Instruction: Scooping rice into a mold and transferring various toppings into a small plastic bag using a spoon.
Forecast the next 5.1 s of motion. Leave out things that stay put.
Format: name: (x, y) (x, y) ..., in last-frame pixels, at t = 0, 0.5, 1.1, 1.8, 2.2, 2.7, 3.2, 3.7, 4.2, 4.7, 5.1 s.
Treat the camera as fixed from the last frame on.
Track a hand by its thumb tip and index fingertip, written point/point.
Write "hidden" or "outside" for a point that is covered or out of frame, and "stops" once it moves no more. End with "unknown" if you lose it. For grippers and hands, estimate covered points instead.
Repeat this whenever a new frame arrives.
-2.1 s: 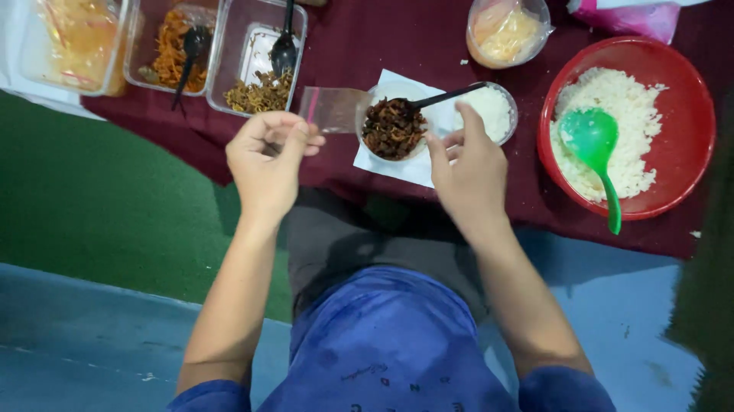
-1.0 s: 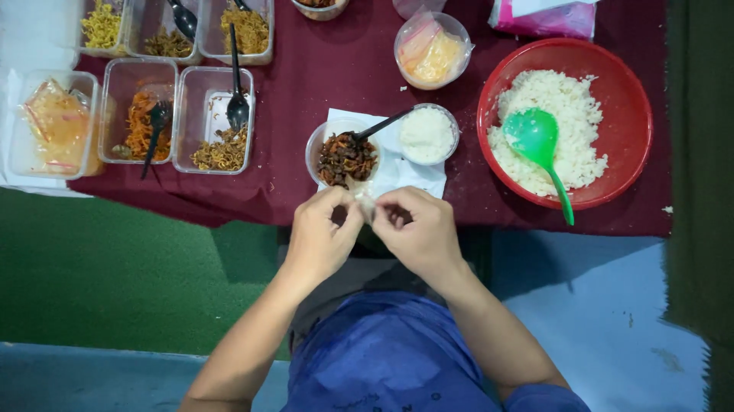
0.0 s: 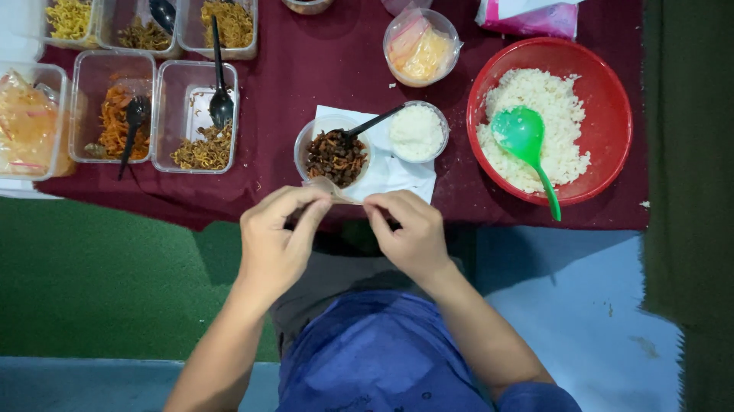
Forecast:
small clear zip bag: (338, 195) (347, 178) (306, 172) (291, 168) (303, 166) (327, 164) (329, 162) (304, 150) (305, 162) (307, 161) (312, 159)
black plastic spork: (373, 121) (373, 121) (373, 121) (377, 136) (394, 132) (376, 139) (376, 151) (371, 146) (371, 148) (371, 148) (364, 148)
left hand: (325, 198)/(332, 196) (338, 197)/(342, 193) (298, 192)/(295, 186) (285, 181)/(279, 177) (301, 173)/(299, 171) (320, 158)/(319, 158) (323, 162)/(319, 159) (296, 154)/(294, 155) (298, 168)/(296, 167) stops
right hand: (367, 202)/(363, 199) (362, 195)/(374, 182) (378, 138)/(400, 115) (400, 126)/(387, 128) (430, 122)/(416, 123) (404, 136)/(397, 134) (396, 145)/(393, 144) (377, 134)/(380, 135) (388, 132)/(381, 138) (389, 133)/(381, 140) (383, 142)/(374, 145)

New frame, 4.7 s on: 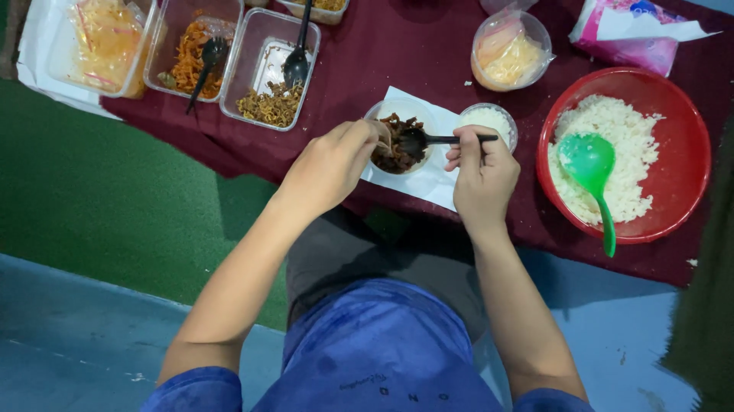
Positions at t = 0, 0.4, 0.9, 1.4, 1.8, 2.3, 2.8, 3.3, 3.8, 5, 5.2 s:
small clear zip bag: (381, 137) (385, 136) (374, 132) (399, 131) (398, 137) (375, 125) (380, 135) (377, 133) (392, 142) (388, 144) (379, 136)
black plastic spork: (445, 140) (433, 138) (444, 138) (473, 138) (460, 138) (448, 147) (436, 151) (454, 142) (445, 144) (472, 134) (441, 142)
left hand: (371, 146)/(372, 142) (370, 146)/(372, 141) (365, 134)/(363, 133) (386, 128)/(392, 129) (383, 135)/(389, 133) (367, 127)/(367, 122) (367, 136)/(364, 134) (366, 130)/(365, 129) (379, 133)/(383, 135) (380, 136)/(382, 136) (369, 128)/(364, 131)
right hand: (469, 128)/(456, 134) (455, 136)/(444, 137) (474, 141)/(463, 137) (510, 142)/(496, 138) (479, 140)/(471, 136) (459, 140)/(455, 143) (449, 146)/(443, 150) (487, 141)/(473, 139) (466, 152)/(459, 146) (490, 135)/(481, 130) (447, 139)/(446, 138)

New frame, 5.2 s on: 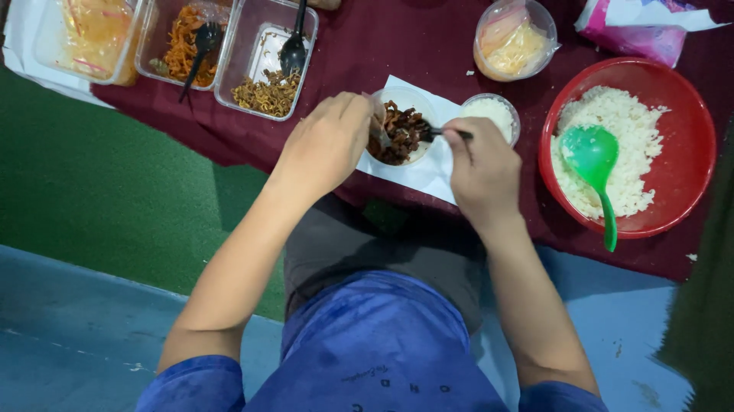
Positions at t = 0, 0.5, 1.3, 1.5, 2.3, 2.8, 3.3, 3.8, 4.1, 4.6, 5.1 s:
small clear zip bag: (378, 126) (375, 125) (373, 125) (374, 125) (382, 125) (387, 128) (383, 111) (429, 193) (433, 193) (427, 206) (414, 215)
black plastic spork: (442, 132) (449, 129) (454, 137) (430, 138) (476, 130) (455, 126) (428, 149) (438, 156) stops
left hand: (368, 117)/(362, 120) (367, 132)/(370, 127) (364, 126)/(363, 126) (366, 128)/(366, 129) (375, 122)/(374, 126) (380, 126)/(380, 127) (378, 107)/(379, 108) (433, 186)/(437, 189) (426, 195)/(437, 184) (420, 205)/(425, 201) (421, 214)/(431, 210)
right hand: (448, 129)/(447, 128) (477, 123)/(465, 125) (480, 131)/(470, 133) (441, 138)/(436, 138) (516, 130)/(501, 127) (469, 131)/(462, 127) (428, 157)/(432, 152) (428, 193)/(427, 188) (438, 198)/(438, 199) (433, 205)/(431, 213) (429, 218)/(426, 224)

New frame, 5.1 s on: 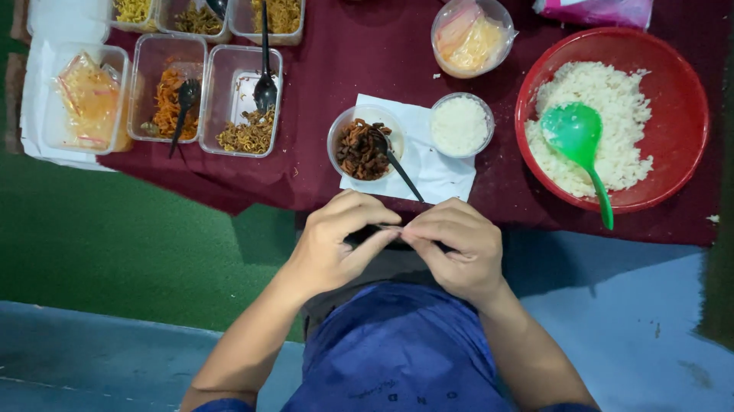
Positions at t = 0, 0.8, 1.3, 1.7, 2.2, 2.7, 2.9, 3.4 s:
small clear zip bag: (390, 229) (461, 201) (467, 187) (377, 155) (385, 144) (376, 147) (377, 148) (379, 159)
black plastic spork: (400, 171) (400, 171) (385, 76) (389, 34) stops
round plastic cup of dark brown topping: (365, 145) (365, 145) (362, 67) (353, 44) stops
small round mold cup of rice: (461, 125) (461, 125) (461, 125) (461, 125) (452, 122) (430, 143) (431, 146) (435, 152)
left hand: (395, 227)/(402, 222) (331, 131)/(320, 120) (324, 66)/(337, 72) (321, 79)/(319, 76) (400, 192)/(402, 161) (406, 193)/(404, 166) (402, 196)/(400, 160) (381, 133)/(355, 72)
right hand: (406, 229)/(402, 236) (476, 197)/(478, 194) (490, 180)/(485, 175) (394, 143)/(392, 129) (422, 142)/(463, 82) (403, 166)/(437, 107) (401, 174)/(442, 107) (451, 136)/(510, 66)

